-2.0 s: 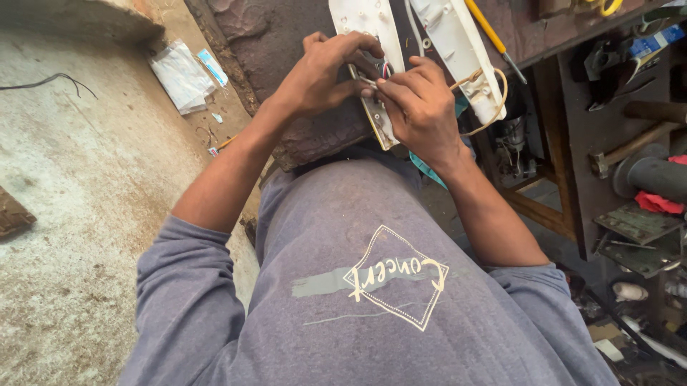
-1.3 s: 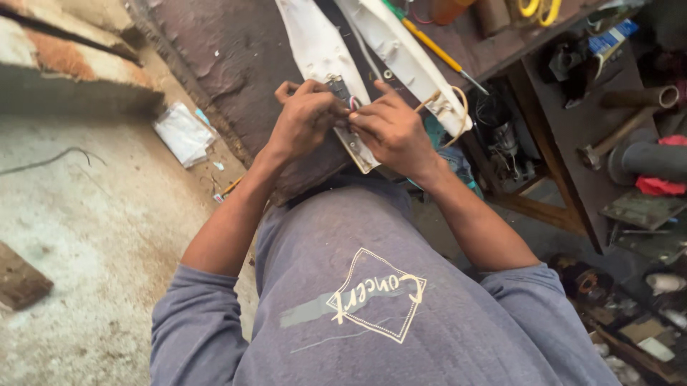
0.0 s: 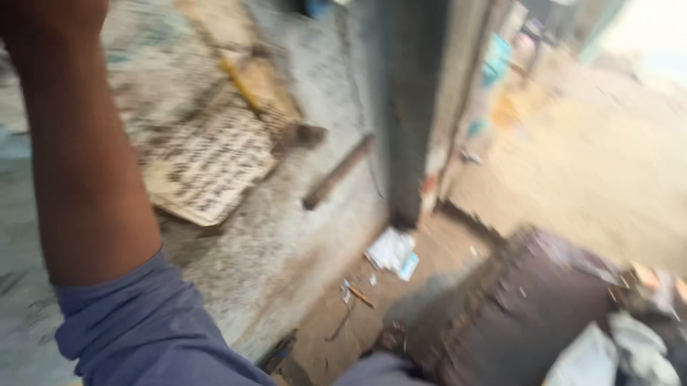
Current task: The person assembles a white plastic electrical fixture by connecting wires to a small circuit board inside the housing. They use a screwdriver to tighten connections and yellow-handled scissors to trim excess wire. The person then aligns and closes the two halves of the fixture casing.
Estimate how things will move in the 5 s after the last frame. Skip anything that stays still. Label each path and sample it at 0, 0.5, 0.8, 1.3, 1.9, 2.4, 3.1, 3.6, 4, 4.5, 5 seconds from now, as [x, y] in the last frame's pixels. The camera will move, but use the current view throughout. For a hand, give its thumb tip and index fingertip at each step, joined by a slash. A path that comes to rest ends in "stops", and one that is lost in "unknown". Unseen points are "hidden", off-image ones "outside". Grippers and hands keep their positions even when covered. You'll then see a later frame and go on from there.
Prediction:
white cable tie: hidden hidden hidden hidden hidden outside outside [435, 300] [454, 252] [460, 229] [458, 229]
bundle of wires with white sleeves: hidden hidden hidden [436, 230] [463, 236] [451, 234] [465, 242] [476, 246] [475, 244] [473, 239] [466, 240]
left hand: [88, 150]/[81, 141] [38, 184]/[25, 178] [116, 174]/[106, 165] [399, 385]/outside [428, 338]/[430, 349] [449, 243]/[465, 232] [448, 225]/[457, 230] [465, 239]/[467, 234] [463, 236]/[465, 229] [459, 235]/[467, 216] [452, 237]/[465, 226]
right hand: [510, 295]/[521, 287] [541, 280]/[550, 275] [480, 262]/[487, 258] [437, 241]/[443, 237] [463, 246]/[471, 243] [455, 247]/[462, 242] [481, 323]/[495, 306] [458, 323]/[468, 308] [457, 271]/[467, 266] [452, 256]/[458, 250] [447, 260]/[452, 252]

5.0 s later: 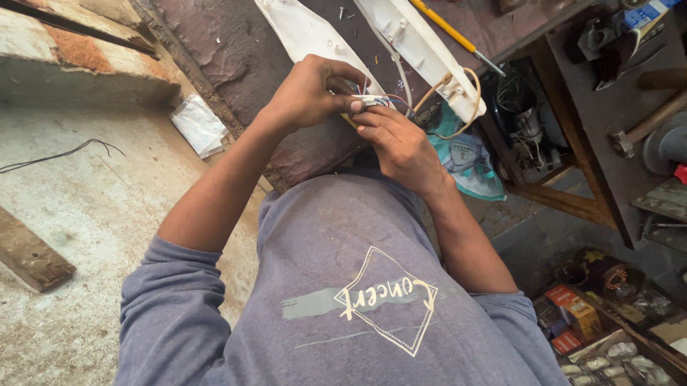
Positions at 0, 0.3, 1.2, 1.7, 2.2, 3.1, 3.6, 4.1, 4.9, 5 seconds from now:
white cable tie: [364, 88] [363, 99] [376, 98] [381, 104] [392, 101] [394, 98] [391, 101] [386, 99] stops
left hand: [359, 107]/[363, 82] [363, 101]/[366, 87] [368, 100]/[374, 87] [369, 105]/[372, 93] [369, 104]/[374, 94] [375, 110]/[376, 96] [370, 109]/[363, 98] [364, 106]/[369, 100] [361, 106]/[364, 102] [360, 102]/[363, 102]
right hand: [368, 137]/[364, 129] [364, 126]/[364, 117] [370, 108]/[377, 99] [374, 113]/[382, 109] [378, 99]/[389, 104] [382, 87]/[396, 78] [385, 109]/[388, 98] [383, 108]/[380, 91] [377, 109]/[375, 96] [377, 109]/[376, 89]

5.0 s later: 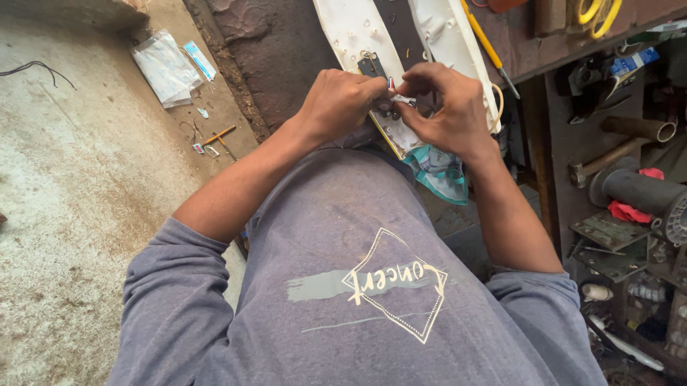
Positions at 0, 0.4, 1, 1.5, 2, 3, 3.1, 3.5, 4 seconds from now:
yellow-handled scissors: [599, 13] [599, 13] [599, 13] [610, 11] [556, 61] [463, 149] [462, 146] [510, 162] [603, 37]
white cable tie: [394, 94] [392, 96] [390, 96] [406, 89] [408, 76] [422, 82] [421, 80] hidden hidden
bundle of wires with white sleeves: [400, 99] [386, 97] [382, 96] [419, 95] [424, 88] [433, 94] [434, 93] [403, 96] [403, 96]
left hand: [378, 93]/[382, 93] [390, 104]/[396, 84] [390, 98]/[397, 80] [400, 97]/[405, 84] [407, 77]/[407, 66] [424, 74]/[423, 64] [423, 75]/[421, 64] outside/[334, 1] [374, 101]/[340, 33]
right hand: [400, 104]/[406, 84] [400, 102]/[404, 90] [403, 93]/[407, 94] [586, 27]/[581, 40] unknown

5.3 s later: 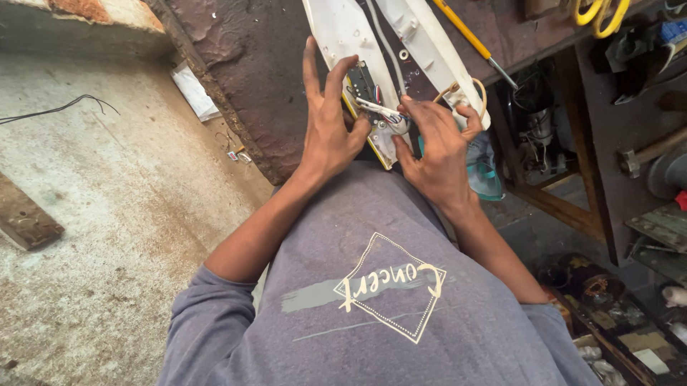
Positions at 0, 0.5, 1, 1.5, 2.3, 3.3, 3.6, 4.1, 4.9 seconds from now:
white housing half with yellow switch panel: [352, 56] [346, 56] [339, 59] [340, 58] [273, 76] [256, 103] [212, 116] [165, 113] [131, 106]
plain white housing half: [424, 41] [424, 41] [424, 41] [407, 49] [389, 43] [352, 71] [318, 86] [278, 98] [253, 98]
bundle of wires with white sleeves: [382, 112] [374, 113] [373, 115] [374, 114] [358, 109] [339, 129] [299, 133] [261, 132] [252, 137]
left hand: [359, 114]/[353, 58] [361, 122]/[365, 76] [367, 101]/[329, 57] [364, 97]/[313, 51] [348, 91]/[283, 60] [322, 94]/[273, 59] [241, 88]/[254, 50] [224, 91]/[231, 57] [231, 95]/[219, 60]
right hand: [396, 137]/[407, 98] [386, 134]/[397, 117] [421, 138]/[425, 122] [445, 113]/[458, 76] [445, 100]/[438, 68] [385, 139]/[381, 82] [349, 163]/[349, 96] [295, 170]/[318, 105] [261, 165]/[297, 102]

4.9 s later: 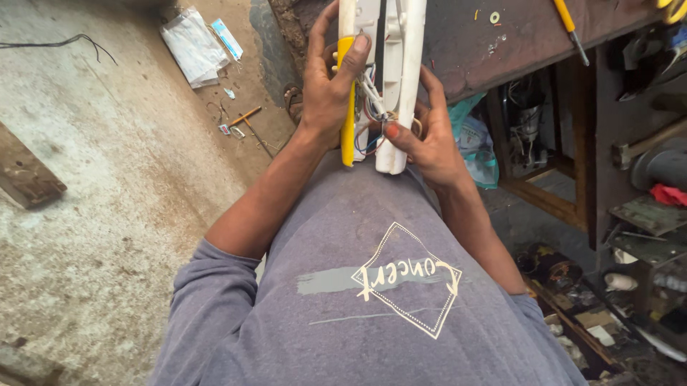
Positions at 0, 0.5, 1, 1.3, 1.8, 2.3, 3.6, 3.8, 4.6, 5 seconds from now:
white housing half with yellow switch panel: [354, 38] [353, 38] [356, 38] [357, 38] [361, 38] [362, 38] [367, 37] stops
bundle of wires with white sleeves: [372, 99] [376, 95] [381, 93] [381, 93] [383, 94] [386, 93] [388, 87] [390, 88] [391, 86] [395, 90]
left hand: [361, 47]/[341, 5] [359, 45]/[339, 12] [365, 40]/[337, 10] [364, 39]/[342, 8] [362, 42]/[346, 9] [367, 46]/[351, 9] [376, 44]/[349, 8] [377, 45]/[350, 9] [379, 47]/[353, 8] [383, 49]/[354, 9]
right hand: [391, 131]/[416, 66] [390, 130]/[409, 62] [389, 138]/[421, 57] [380, 149]/[425, 59] [374, 129]/[427, 59] [376, 135]/[427, 61] [387, 138]/[426, 61] [382, 128]/[424, 60] [387, 119]/[423, 67] [389, 113]/[421, 73]

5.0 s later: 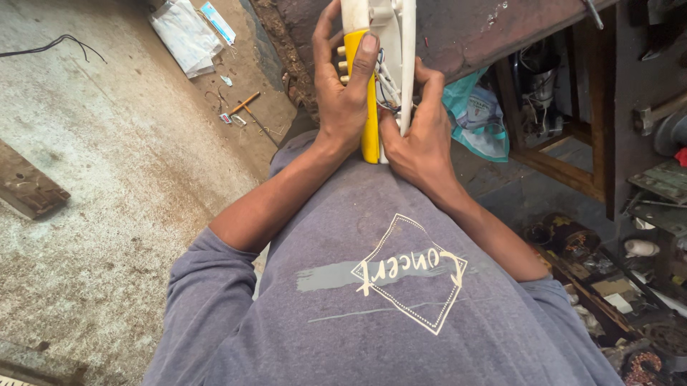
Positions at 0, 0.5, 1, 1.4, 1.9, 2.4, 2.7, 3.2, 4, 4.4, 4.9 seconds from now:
plain white housing half: [401, 47] [399, 50] [400, 48] [397, 48] [399, 46] [401, 46] [400, 45] [403, 44] [406, 44] [406, 45] [426, 36]
right hand: [383, 110]/[414, 64] [392, 149]/[411, 63] [393, 145]/[415, 69] [389, 144]/[376, 112] [383, 129]/[386, 118] [387, 136]/[418, 78] [391, 144]/[415, 68] [394, 142]/[416, 70] [398, 141]/[421, 72] [387, 143]/[423, 68] [414, 139]/[426, 79]

